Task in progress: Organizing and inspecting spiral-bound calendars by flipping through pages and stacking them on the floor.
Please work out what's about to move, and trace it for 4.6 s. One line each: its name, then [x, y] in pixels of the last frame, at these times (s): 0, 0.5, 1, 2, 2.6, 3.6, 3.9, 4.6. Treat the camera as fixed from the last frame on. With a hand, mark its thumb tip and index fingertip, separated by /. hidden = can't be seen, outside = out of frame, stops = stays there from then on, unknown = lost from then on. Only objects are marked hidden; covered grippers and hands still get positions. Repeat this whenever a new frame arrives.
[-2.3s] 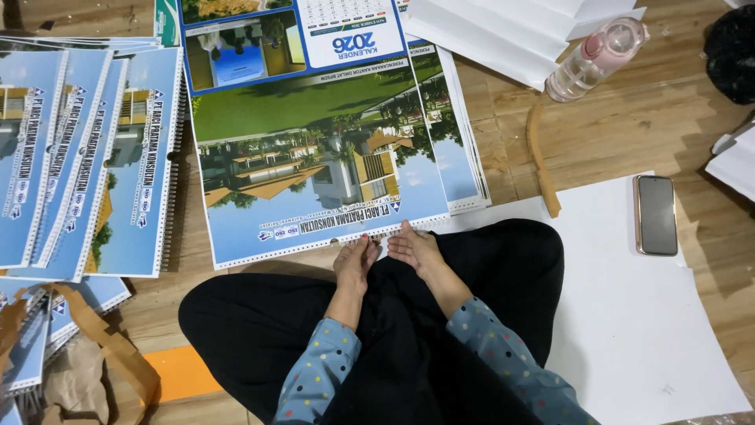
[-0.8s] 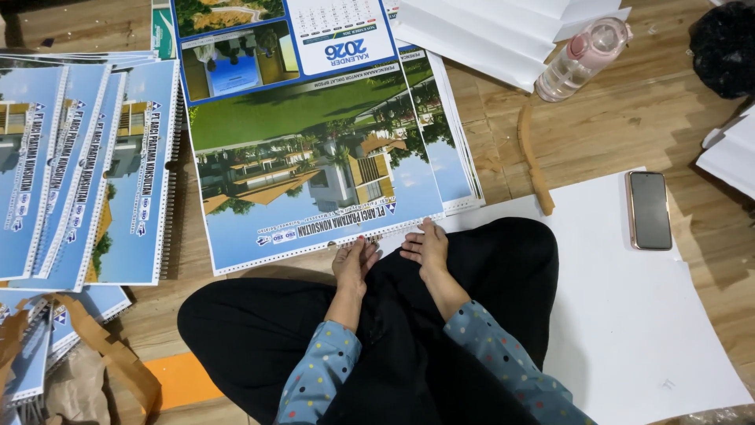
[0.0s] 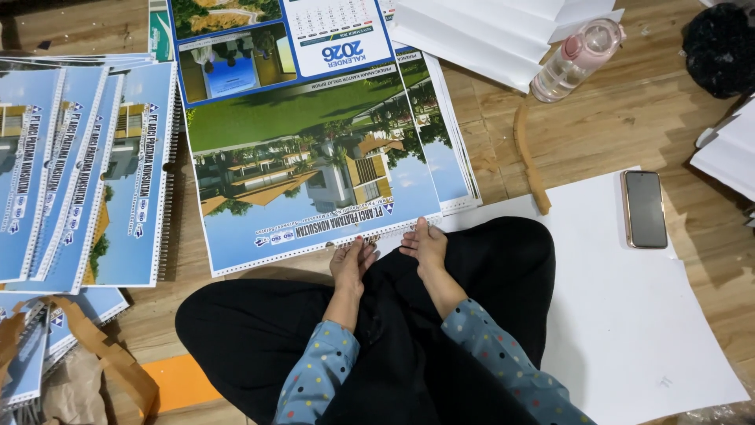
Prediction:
blue 2026 spiral-bound calendar: [300, 106] [301, 108] [298, 109] [309, 109] [328, 99] stops
white pleated paper sheet: hidden hidden hidden hidden outside outside outside [112, 420]
left hand: [359, 236]/[356, 247] [357, 238]/[353, 248] [353, 239]/[350, 251] [356, 242]/[359, 248] [367, 244]/[384, 246] outside outside [165, 379]/[150, 376]
right hand: [422, 219]/[416, 230] [418, 220]/[419, 229] [418, 227]/[424, 230] [423, 224]/[427, 227] [463, 182]/[471, 178] [406, 238]/[401, 232] stops

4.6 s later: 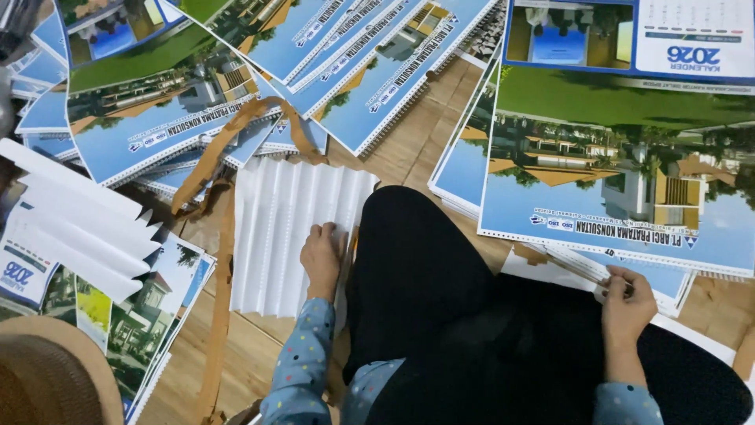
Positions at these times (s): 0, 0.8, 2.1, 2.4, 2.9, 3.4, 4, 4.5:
blue 2026 spiral-bound calendar: [625, 100] [625, 100] [620, 78] [621, 87] [616, 85] [613, 86] [606, 85] [607, 90]
white pleated paper sheet: [297, 238] [288, 245] [314, 245] stops
white wire binding coil: hidden hidden [528, 250] [522, 243] [519, 241] [512, 241] stops
left hand: [338, 237]/[331, 227] [337, 224]/[338, 218] [514, 241]/[508, 243] [505, 233]/[500, 239] [504, 231]/[497, 240] [497, 224]/[485, 233] [483, 219]/[470, 229] [494, 228]/[474, 233]
right hand: [617, 280]/[612, 272] [629, 279]/[620, 267] [551, 250]/[543, 248] [544, 240]/[535, 244] [541, 239]/[535, 249] [540, 238]/[536, 248] [547, 237]/[535, 247] [551, 240]/[540, 252]

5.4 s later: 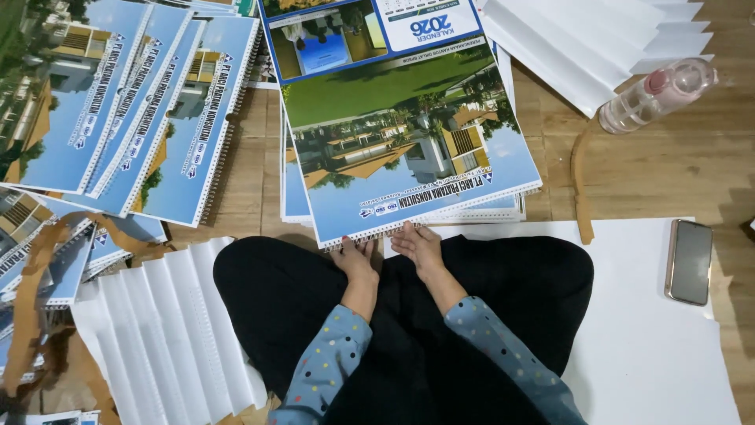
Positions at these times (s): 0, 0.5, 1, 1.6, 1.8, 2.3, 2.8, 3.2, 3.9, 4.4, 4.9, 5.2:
left hand: [343, 231]/[336, 243] [342, 231]/[328, 241] [340, 232]/[326, 241] [325, 232]/[327, 233] [329, 227]/[323, 231] [313, 227]/[316, 225] [312, 227]/[319, 226] [312, 227]/[323, 223] [322, 232]/[326, 232] [325, 229]/[329, 231] [323, 229]/[329, 233] [321, 231]/[323, 229]
right hand: [407, 220]/[407, 230] [407, 220]/[406, 230] [382, 225]/[393, 226] [384, 219]/[388, 230] [386, 216]/[395, 225] [389, 216]/[393, 221] [338, 240]/[335, 224] [334, 229]/[335, 220] [331, 236]/[330, 228] [335, 230]/[330, 220] [336, 230]/[332, 224] [344, 236]/[342, 226]

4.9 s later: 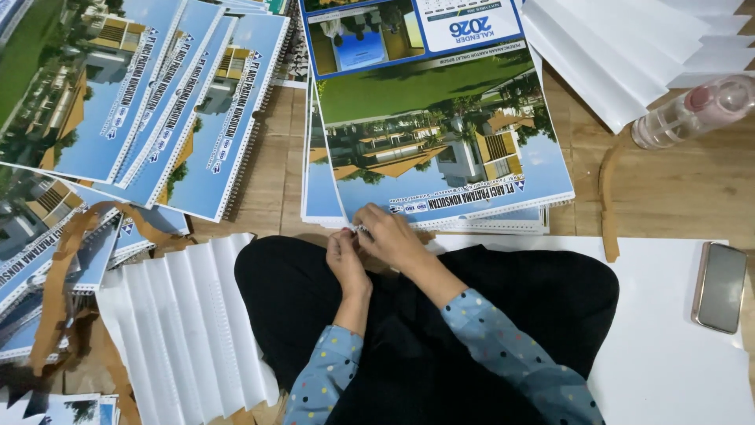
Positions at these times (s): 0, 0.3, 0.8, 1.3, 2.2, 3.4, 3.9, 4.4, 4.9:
blue 2026 spiral-bound calendar: [427, 83] [419, 84] [424, 85] [424, 84] [435, 78] [451, 86] stops
white wire binding coil: [394, 227] [391, 229] [396, 234] [395, 236] [417, 226] [452, 235] stops
left hand: [347, 230]/[353, 234] [345, 232]/[346, 230] [359, 231]/[362, 234] [361, 231]/[352, 240] [366, 220]/[370, 224] [406, 248]/[404, 246] stops
right hand: [361, 232]/[358, 225] [369, 238]/[367, 228] [385, 244]/[389, 243] [423, 221]/[422, 230] [448, 209]/[452, 218] [431, 238]/[440, 243] [430, 237]/[434, 242] [434, 234]/[435, 243] [435, 235]/[436, 242]

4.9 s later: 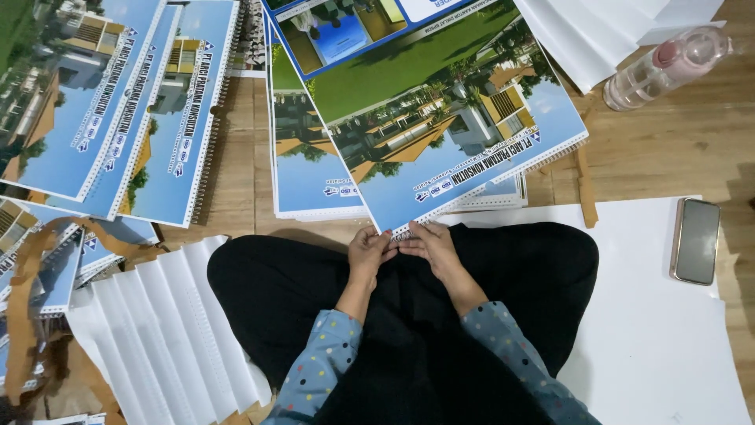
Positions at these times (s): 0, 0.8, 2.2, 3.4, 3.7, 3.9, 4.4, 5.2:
blue 2026 spiral-bound calendar: [415, 66] [414, 69] [402, 66] [401, 68] [400, 67] [399, 71] [391, 74] [268, 51]
white wire binding coil: [429, 218] [429, 221] [394, 222] [384, 221] [384, 226] [382, 229] [397, 227] [348, 298]
left hand: [387, 234]/[382, 231] [386, 237]/[385, 235] [353, 230]/[353, 233] [356, 217]/[348, 222] [344, 223]/[341, 225] [349, 220]/[343, 225] [334, 194]/[334, 201] [245, 278]/[221, 247]
right hand: [411, 222]/[413, 229] [412, 220]/[413, 230] [421, 211]/[413, 224] [435, 201]/[436, 212] [441, 202]/[443, 208] [439, 205]/[446, 207] [456, 193]/[463, 191] [413, 211]/[415, 201]

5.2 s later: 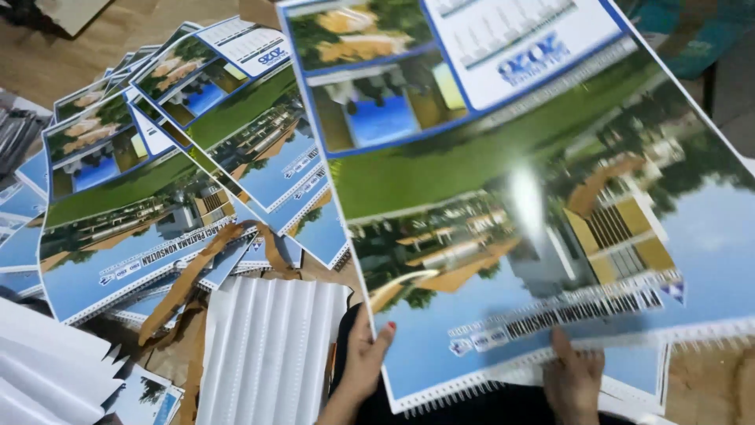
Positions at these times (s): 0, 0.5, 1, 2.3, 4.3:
blue 2026 spiral-bound calendar: [501, 165] [222, 79] [217, 95] [254, 109] [254, 109]
white wire binding coil: [466, 392] [287, 174] [268, 159] hidden hidden
left hand: [390, 326]/[381, 290] [231, 176]/[215, 153] [213, 157]/[193, 154] [323, 190]/[301, 178] unknown
right hand: [563, 338]/[567, 328] [415, 317]/[425, 273] [465, 372]/[479, 330] [495, 391]/[491, 380] [488, 386]/[479, 378]

